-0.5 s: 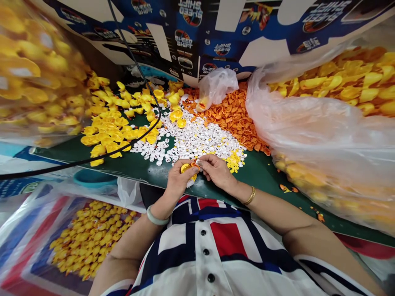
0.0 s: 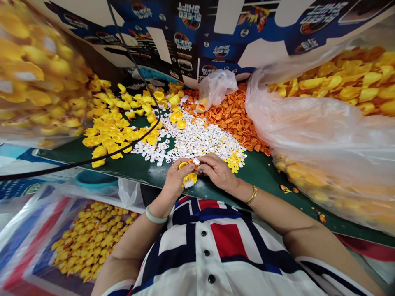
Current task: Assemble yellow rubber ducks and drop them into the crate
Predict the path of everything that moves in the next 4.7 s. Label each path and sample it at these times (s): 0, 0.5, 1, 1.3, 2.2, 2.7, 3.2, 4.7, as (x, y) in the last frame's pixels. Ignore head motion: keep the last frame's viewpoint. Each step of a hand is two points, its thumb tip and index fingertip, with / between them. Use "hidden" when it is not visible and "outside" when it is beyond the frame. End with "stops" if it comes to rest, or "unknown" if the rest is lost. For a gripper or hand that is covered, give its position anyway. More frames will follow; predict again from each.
yellow duck half shell with white insert: (188, 173) (189, 173) (190, 173) (189, 173) (194, 176) (199, 161) (196, 161) (173, 155)
yellow duck half shell: (178, 119) (178, 119) (178, 119) (178, 119) (178, 119) (178, 119) (178, 119) (195, 140)
left hand: (195, 165)/(191, 163) (179, 151)/(192, 161) (189, 158)/(197, 159) (190, 161)/(194, 160) (197, 165)/(203, 158) (198, 146)/(202, 142) (195, 146)/(197, 147) (164, 140)/(175, 140)
right hand: (198, 166)/(196, 161) (200, 170)/(200, 164) (197, 170)/(198, 162) (198, 170)/(197, 163) (227, 170)/(223, 168) (222, 165)/(222, 165) (206, 176)/(201, 171) (190, 123)/(194, 127)

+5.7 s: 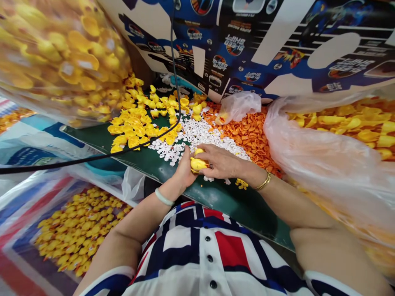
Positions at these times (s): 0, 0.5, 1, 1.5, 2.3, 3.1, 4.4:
yellow duck half shell with white insert: (196, 169) (199, 169) (203, 168) (202, 168) (200, 171) (194, 177) (198, 177)
yellow duck half shell: (198, 163) (201, 165) (204, 165) (204, 167) (201, 168) (195, 175) (199, 175)
left hand: (187, 145)/(204, 151) (201, 151)/(207, 150) (207, 174)/(204, 156) (206, 170)/(202, 153) (201, 152)/(201, 152) (197, 185)/(197, 168) (199, 186)/(205, 174)
right hand: (203, 169)/(195, 163) (202, 174)/(197, 152) (203, 172)/(204, 162) (199, 177)/(205, 165) (202, 179)/(202, 166) (200, 181)/(195, 174) (202, 184)/(200, 180)

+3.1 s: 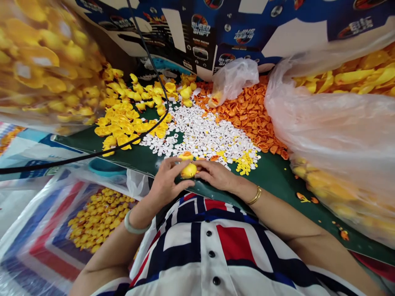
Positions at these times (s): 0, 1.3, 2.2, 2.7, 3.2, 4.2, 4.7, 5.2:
yellow duck half shell with white insert: (188, 170) (193, 170) (194, 168) (182, 155) (174, 153) (187, 170) stops
yellow duck half shell: (188, 168) (193, 168) (194, 167) (182, 153) (174, 150) (186, 168) (187, 168) (190, 170)
left hand: (191, 179)/(189, 160) (195, 179)/(199, 165) (195, 176)/(200, 166) (181, 163)/(185, 152) (182, 168)/(187, 157) (191, 177)/(193, 170) stops
right hand: (195, 174)/(189, 166) (196, 177)/(195, 172) (198, 177)/(196, 169) (209, 160)/(204, 152) (215, 162)/(211, 163) (197, 171)/(198, 170) (196, 180)/(194, 178) (200, 181)/(197, 177)

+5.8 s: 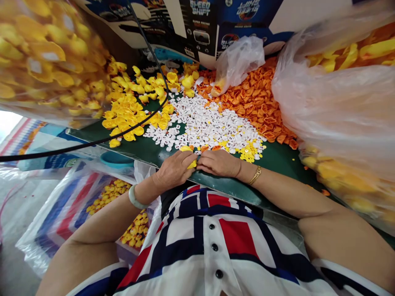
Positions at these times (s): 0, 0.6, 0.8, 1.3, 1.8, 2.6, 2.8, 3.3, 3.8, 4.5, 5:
yellow duck half shell with white insert: (191, 161) (188, 163) (185, 160) (190, 152) (190, 149) (79, 222) (41, 247) hidden hidden hidden hidden
yellow duck half shell: (191, 160) (188, 162) (185, 158) (190, 150) (190, 146) (79, 221) (41, 247) hidden hidden hidden hidden
yellow duck half shell with white insert: hidden hidden hidden hidden hidden hidden hidden hidden hidden (186, 127) (200, 159)
left hand: (194, 168)/(199, 157) (193, 168)/(192, 151) (191, 166)/(188, 151) (194, 157)/(194, 142) (194, 154)/(191, 142) unknown
right hand: (199, 168)/(200, 164) (198, 164)/(187, 162) (196, 165)/(187, 154) (196, 156)/(189, 143) (196, 154)/(192, 138) (197, 160)/(191, 150) (195, 160)/(190, 154) (194, 158)/(190, 154) (195, 156)/(190, 151) (199, 144)/(196, 133) (213, 151)/(202, 152)

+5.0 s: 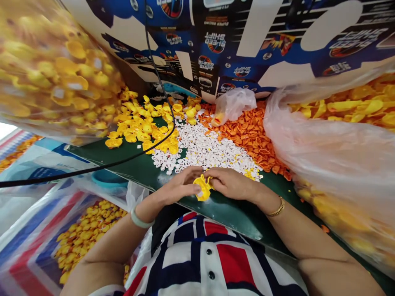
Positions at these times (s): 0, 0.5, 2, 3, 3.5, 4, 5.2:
yellow duck half shell with white insert: (202, 187) (193, 183) (182, 200) (187, 196) (195, 190) (197, 176) (196, 179)
orange duck beak: hidden (218, 139) (189, 202) (195, 192) (201, 180) (209, 171) (205, 173)
small white duck eye piece: hidden hidden hidden (200, 194) (205, 177) hidden hidden
left hand: (199, 188)/(203, 170) (198, 182)/(203, 171) (190, 205)/(191, 198) (197, 197)/(197, 192) (202, 179)/(202, 178) (190, 154)/(201, 165) (200, 166)/(205, 166)
right hand: (215, 179)/(204, 180) (216, 148)/(213, 152) (199, 197)/(201, 202) (200, 193)/(197, 195) (206, 183)/(204, 176) (213, 174)/(209, 165) (207, 176)/(200, 169)

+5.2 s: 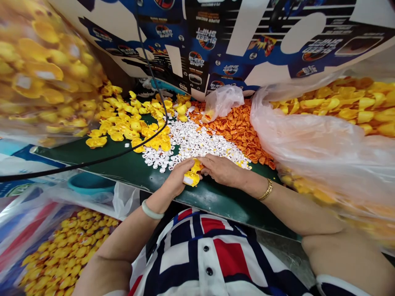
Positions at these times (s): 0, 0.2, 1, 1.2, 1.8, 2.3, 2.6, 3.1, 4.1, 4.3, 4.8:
yellow duck half shell with white insert: (193, 173) (194, 175) (199, 157) (197, 157) (186, 160) (178, 157) (177, 157) (176, 157) (182, 173) (178, 166) (181, 164)
yellow duck half shell: (182, 112) (182, 112) (182, 112) (182, 112) (182, 112) (182, 112) (181, 108) (193, 130) (194, 125) stops
yellow duck half shell: hidden hidden hidden hidden hidden hidden hidden hidden hidden (183, 133) (202, 153)
orange duck beak: (201, 167) (204, 168) (208, 150) (204, 149) (191, 151) (183, 147) (182, 147) (181, 147) (194, 166) (187, 156) (188, 155)
left hand: (196, 160)/(200, 161) (195, 159)/(205, 164) (199, 142)/(206, 145) (194, 140)/(200, 143) (182, 146)/(187, 148) (171, 144)/(178, 143) (171, 144)/(178, 144) (170, 145)/(176, 144) (184, 159)/(195, 158) (177, 151)/(187, 150) (177, 148)/(185, 149)
right hand: (203, 170)/(196, 164) (204, 172)/(196, 162) (234, 179)/(235, 181) (220, 172)/(219, 172) (194, 176)/(192, 173) (185, 127)/(186, 125) (178, 113)/(180, 108) (189, 127)/(188, 126) unknown

